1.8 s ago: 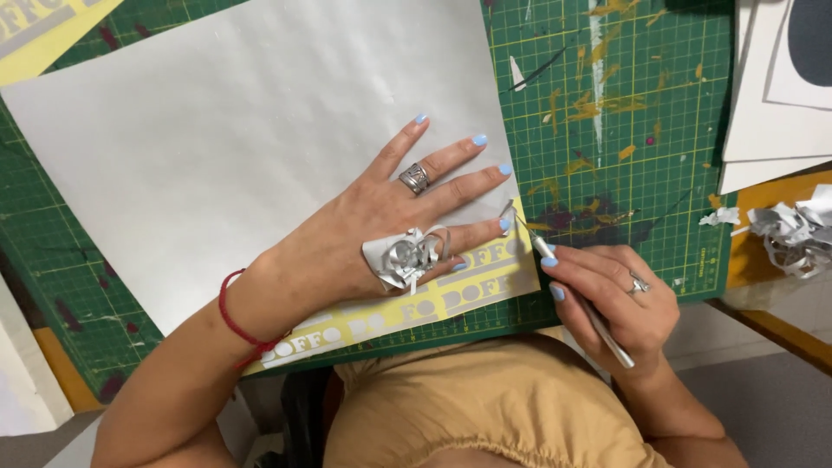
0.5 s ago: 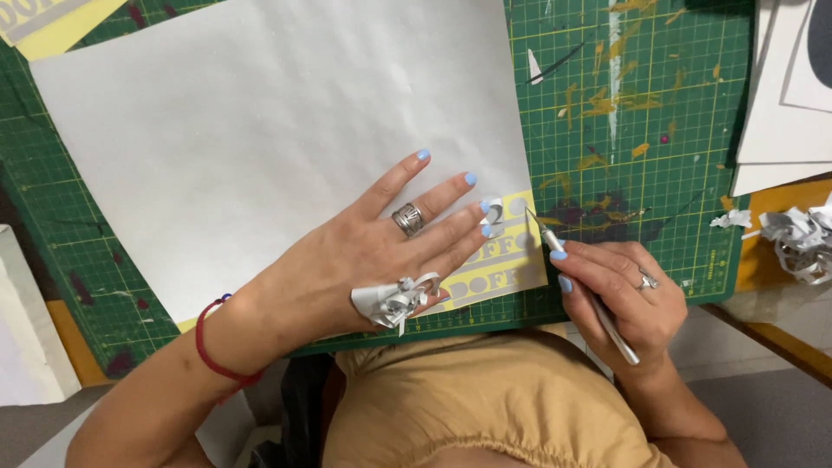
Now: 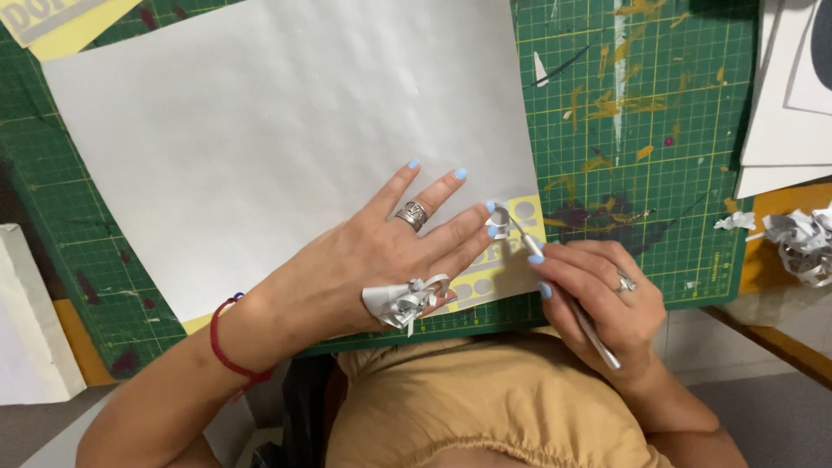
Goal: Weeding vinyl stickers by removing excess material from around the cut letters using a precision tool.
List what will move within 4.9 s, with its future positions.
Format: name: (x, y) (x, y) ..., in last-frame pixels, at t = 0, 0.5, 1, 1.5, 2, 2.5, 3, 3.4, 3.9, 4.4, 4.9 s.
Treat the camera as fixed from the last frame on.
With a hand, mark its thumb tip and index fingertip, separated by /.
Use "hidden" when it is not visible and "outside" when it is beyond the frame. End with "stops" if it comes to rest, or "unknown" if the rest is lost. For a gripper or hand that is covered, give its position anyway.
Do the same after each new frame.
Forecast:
crumpled wad of vinyl scraps: (406, 303) (407, 303) (407, 302) (399, 307) (395, 306) (401, 308) (402, 307) (398, 308) (382, 316) (386, 310) (399, 307)
left hand: (456, 284)/(489, 235) (459, 284)/(490, 234) (459, 285)/(490, 235) (454, 287)/(481, 238) (449, 284)/(480, 240) (453, 286)/(485, 238) (455, 287)/(488, 240) (450, 283)/(479, 239) (439, 284)/(465, 241) (425, 255)/(469, 230) (425, 237)/(470, 229)

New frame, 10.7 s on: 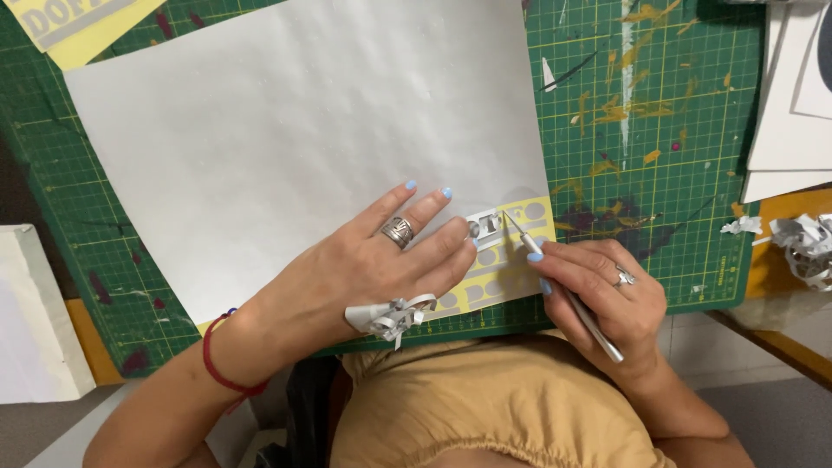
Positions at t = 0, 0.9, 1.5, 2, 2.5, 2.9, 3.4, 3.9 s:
silver craft knife: (563, 287) (564, 292) (563, 291) (563, 292) (554, 312) (550, 308) (548, 300) (548, 299)
strip of excess silver vinyl: (485, 229) (480, 230) (468, 235) (459, 236) stops
crumpled wad of vinyl scraps: (391, 319) (384, 321) (366, 334) (352, 340) (353, 333) stops
left hand: (435, 246)/(462, 245) (423, 250)/(456, 246) (402, 274)/(441, 256) (391, 278)/(432, 256) (394, 277)/(429, 256) (396, 275)/(427, 256) stops
right hand: (550, 276)/(537, 261) (552, 282)/(536, 265) (551, 283)/(535, 265) (550, 282)/(537, 265) (539, 303)/(526, 284) (533, 299)/(520, 280) (538, 293)/(521, 277) (538, 289)/(522, 273)

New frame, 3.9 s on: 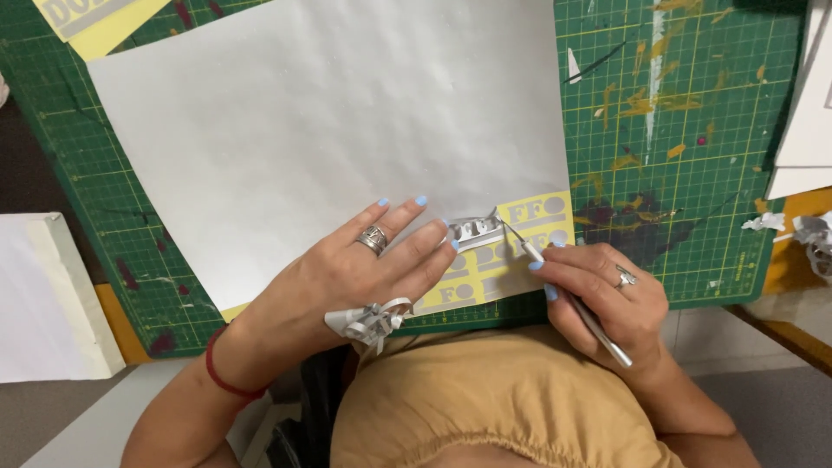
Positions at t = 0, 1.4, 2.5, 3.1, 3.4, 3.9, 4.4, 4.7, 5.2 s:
silver craft knife: (566, 292) (570, 296) (546, 291) (544, 291) (544, 291) (531, 310) (524, 298) (525, 301) (517, 296)
strip of excess silver vinyl: (476, 231) (447, 235) (435, 235) (418, 244) (411, 246) (408, 246) (398, 246) stops
crumpled wad of vinyl scraps: (369, 322) (329, 336) (314, 342) (285, 355) (279, 358) (280, 353) (268, 357) (266, 355) (260, 357)
left hand: (418, 264)/(442, 248) (398, 289)/(415, 252) (386, 294)/(398, 258) (363, 300)/(378, 270) (358, 305)/(371, 273) (353, 302)/(365, 267) (345, 304)/(352, 270) stops
right hand: (555, 282)/(540, 266) (555, 286)/(544, 271) (533, 278)/(521, 266) (532, 277)/(520, 266) (529, 278)/(519, 266) (521, 300)/(505, 285) (513, 288)/(500, 279) (512, 290)/(499, 281) (507, 285)/(494, 275)

